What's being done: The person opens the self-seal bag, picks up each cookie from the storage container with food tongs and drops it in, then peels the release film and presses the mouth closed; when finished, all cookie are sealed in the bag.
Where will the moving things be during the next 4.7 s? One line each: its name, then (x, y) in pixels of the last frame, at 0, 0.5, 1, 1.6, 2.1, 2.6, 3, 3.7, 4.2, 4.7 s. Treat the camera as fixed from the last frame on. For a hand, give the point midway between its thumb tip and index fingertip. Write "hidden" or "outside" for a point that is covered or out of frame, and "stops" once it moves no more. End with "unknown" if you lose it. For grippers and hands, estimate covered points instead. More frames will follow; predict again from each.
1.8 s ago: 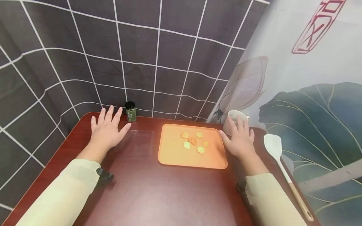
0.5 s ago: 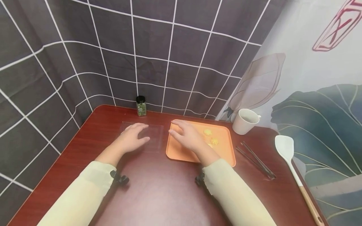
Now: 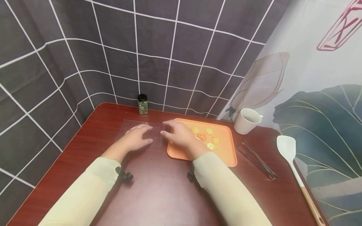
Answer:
right hand: (164, 128) (160, 130) (161, 135) stops

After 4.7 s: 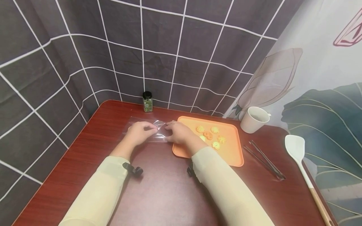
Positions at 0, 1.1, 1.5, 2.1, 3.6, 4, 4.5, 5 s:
metal food tongs: (264, 160) (264, 160) (264, 160) hidden (262, 156) (265, 155) (260, 149) (245, 144)
right hand: (166, 134) (170, 130) (189, 133) (249, 145) (265, 158) (267, 159) (263, 151) (247, 146)

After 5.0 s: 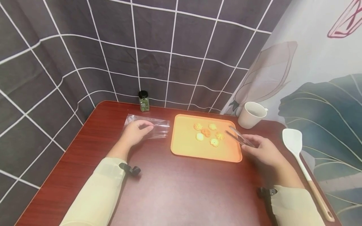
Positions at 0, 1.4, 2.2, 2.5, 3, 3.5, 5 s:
metal food tongs: (243, 140) (233, 141) (232, 140) (233, 141) (233, 140) (232, 140) (229, 138)
right hand: (245, 142) (238, 144) (238, 142) (238, 144) (239, 143) (238, 143) (235, 141)

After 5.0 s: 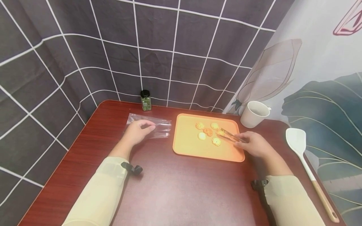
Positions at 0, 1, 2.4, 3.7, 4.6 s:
metal food tongs: (232, 137) (200, 130) (165, 131) (165, 133) (209, 131)
star-shaped golden cookie: (221, 132) (187, 126) (151, 133) (150, 136) (150, 136)
right hand: (238, 140) (204, 132) (168, 134) (171, 134) (213, 134)

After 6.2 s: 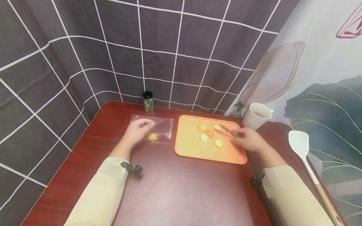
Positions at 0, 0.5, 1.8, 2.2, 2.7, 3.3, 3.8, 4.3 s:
metal food tongs: (230, 133) (229, 133) (197, 133) (190, 132) (176, 130) (169, 130) (168, 129) (175, 130)
round yellow cookie: (217, 127) (217, 127) (183, 127) (175, 128) (163, 127) (157, 128) stops
right hand: (234, 136) (235, 136) (202, 135) (194, 134) (181, 132) (173, 132) (171, 132) (179, 132)

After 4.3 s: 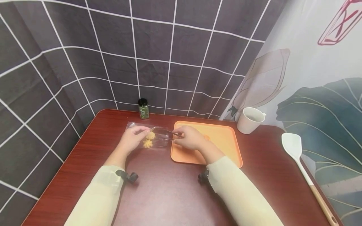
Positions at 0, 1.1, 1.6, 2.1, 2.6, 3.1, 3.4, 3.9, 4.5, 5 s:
metal food tongs: (171, 135) (224, 151) (229, 153) (228, 153) (228, 154) (225, 151) (218, 148) (199, 141) (181, 138) (169, 135)
round pale yellow cookie: (214, 147) (214, 147) (214, 147) (215, 148) (214, 148) (212, 145) (203, 141) (185, 135) (167, 134) (157, 134)
right hand: (175, 137) (228, 154) (233, 157) (232, 158) (232, 158) (231, 155) (222, 151) (203, 145) (185, 140) (173, 137)

